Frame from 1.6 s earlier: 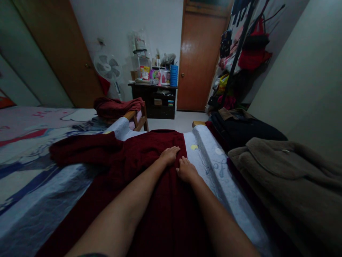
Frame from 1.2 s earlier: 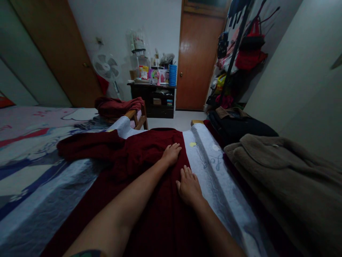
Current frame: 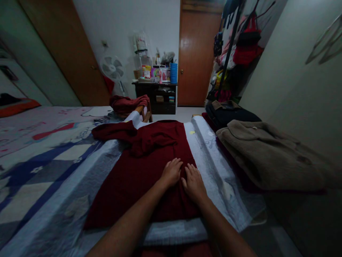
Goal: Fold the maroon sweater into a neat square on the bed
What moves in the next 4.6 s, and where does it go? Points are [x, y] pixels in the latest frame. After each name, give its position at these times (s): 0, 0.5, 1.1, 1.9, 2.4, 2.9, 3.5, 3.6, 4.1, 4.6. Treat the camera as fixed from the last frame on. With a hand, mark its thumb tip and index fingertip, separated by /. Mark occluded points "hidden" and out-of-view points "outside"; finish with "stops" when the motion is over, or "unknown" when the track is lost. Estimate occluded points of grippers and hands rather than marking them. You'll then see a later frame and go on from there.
maroon sweater: [152, 164] [152, 166] [151, 167] [151, 166] [154, 162] [151, 159] [152, 156] stops
left hand: [180, 169]/[183, 162] [180, 172]/[183, 164] [183, 187]/[186, 176] [149, 152]/[146, 146] [141, 149]/[139, 147] [122, 141]/[133, 142] [143, 140]/[143, 140] [138, 139]/[141, 139] [139, 142]/[140, 138] [151, 145]/[152, 142]
right hand: [184, 179]/[185, 167] [187, 195]/[186, 179] [190, 198]/[187, 184] [178, 150]/[175, 148] [177, 154]/[174, 151] [178, 154]/[175, 150] [177, 147]/[176, 148] [178, 140]/[175, 141] [177, 135]/[175, 132] [177, 136]/[175, 132]

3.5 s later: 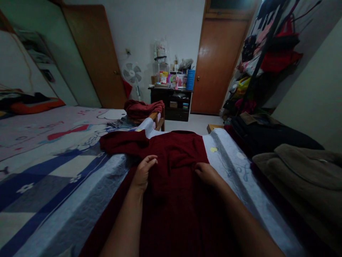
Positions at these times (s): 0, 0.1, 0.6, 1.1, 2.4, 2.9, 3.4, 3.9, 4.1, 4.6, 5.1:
maroon sweater: [166, 182] [165, 181] [166, 177] [167, 176] [170, 172] stops
left hand: [156, 160]/[156, 158] [150, 158]/[154, 157] [151, 160]/[152, 155] [164, 163]/[166, 159] [162, 150]/[163, 149] [164, 147]/[164, 148] [165, 147]/[165, 148] [165, 147]/[165, 148] [165, 146]/[166, 147] [169, 146]/[169, 145] [181, 152]/[185, 153]
right hand: [197, 170]/[194, 171] [198, 160]/[194, 161] [195, 151]/[192, 147] [194, 152]/[192, 147] [189, 148]/[191, 146] [194, 146]/[192, 142] [193, 147]/[194, 140] [193, 145]/[194, 140] [193, 146]/[194, 140] [193, 144]/[191, 142] [195, 144]/[192, 140]

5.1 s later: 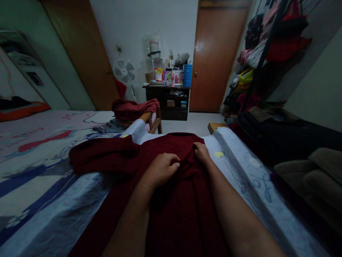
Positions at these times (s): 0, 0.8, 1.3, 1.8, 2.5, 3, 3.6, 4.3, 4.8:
maroon sweater: [165, 187] [164, 185] [162, 185] [164, 184] [163, 191] [165, 202] [158, 190] [156, 187] [158, 189]
left hand: [178, 164]/[183, 165] [206, 189]/[205, 191] [196, 185]/[196, 171] [182, 187]/[188, 188] [229, 231]/[226, 235] [180, 174]/[184, 168] [183, 175]/[183, 176] [179, 174]/[179, 171] [184, 177]/[188, 169]
right hand: [196, 149]/[192, 143] [198, 145]/[195, 141] [198, 148]/[197, 142] [199, 148]/[197, 142] [201, 153]/[199, 145] [212, 170]/[207, 164] [199, 148]/[198, 143] [198, 145]/[196, 142] [196, 152]/[194, 146]

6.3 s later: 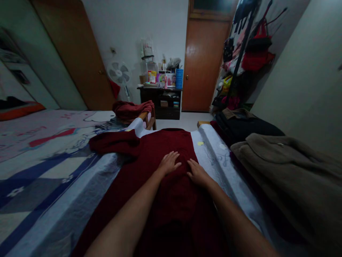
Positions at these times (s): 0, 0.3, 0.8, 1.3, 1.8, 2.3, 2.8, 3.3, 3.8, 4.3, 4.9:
maroon sweater: [156, 178] [158, 183] [156, 187] [157, 189] [157, 186] [159, 190] stops
left hand: [181, 163]/[180, 155] [176, 166]/[180, 159] [174, 173]/[178, 168] [177, 173]/[177, 167] [184, 182]/[186, 176] [201, 212]/[200, 193] [199, 212]/[199, 194] [199, 211]/[199, 195] [194, 209]/[197, 197] [195, 214]/[196, 195] [199, 233]/[195, 207]
right hand: [188, 173]/[188, 161] [196, 193]/[192, 179] [188, 203]/[189, 188] [204, 209]/[199, 197] [210, 225]/[204, 207] [206, 221]/[202, 200] [204, 226]/[201, 202] [210, 229]/[201, 204] [211, 231]/[201, 205] [204, 230]/[201, 204] [205, 231]/[202, 208]

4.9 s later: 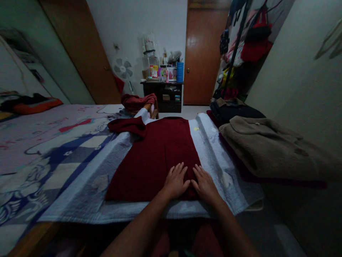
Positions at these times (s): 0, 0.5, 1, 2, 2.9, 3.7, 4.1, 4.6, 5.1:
maroon sweater: [160, 156] [159, 157] [159, 157] [162, 149] [161, 146] stops
left hand: [189, 181]/[188, 168] [189, 182]/[187, 168] [183, 161]/[185, 155] [181, 139]/[181, 135] [177, 138]/[177, 133] [178, 139]/[177, 134] [178, 139]/[177, 134] [179, 139]/[180, 134] [182, 140]/[180, 135]
right hand: [193, 180]/[193, 169] [187, 158]/[187, 150] [188, 159]/[189, 150] [188, 151]/[187, 152] [178, 131]/[179, 127] [179, 125]/[183, 122] stops

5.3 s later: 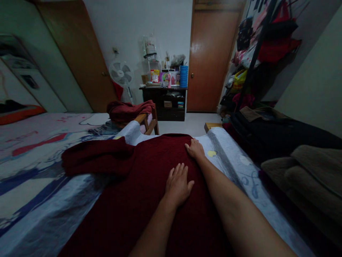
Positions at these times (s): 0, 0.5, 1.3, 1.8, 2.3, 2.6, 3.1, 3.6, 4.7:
maroon sweater: [156, 186] [154, 188] [154, 188] [154, 191] [154, 197] [154, 199] [155, 207] [154, 217] [146, 231]
left hand: [192, 181]/[187, 167] [192, 181]/[187, 167] [190, 180]/[187, 166] [190, 180]/[187, 167] [184, 176]/[188, 168] [184, 176]/[188, 168] [186, 177]/[188, 168] [188, 222]/[189, 200] [200, 253]/[190, 215]
right hand: [186, 143]/[191, 140] [190, 159]/[192, 150] [188, 159]/[194, 151] [191, 160]/[196, 152] [191, 176]/[192, 164] [191, 188]/[197, 174] [198, 217]/[204, 195] [198, 216]/[203, 195] [205, 250]/[210, 214]

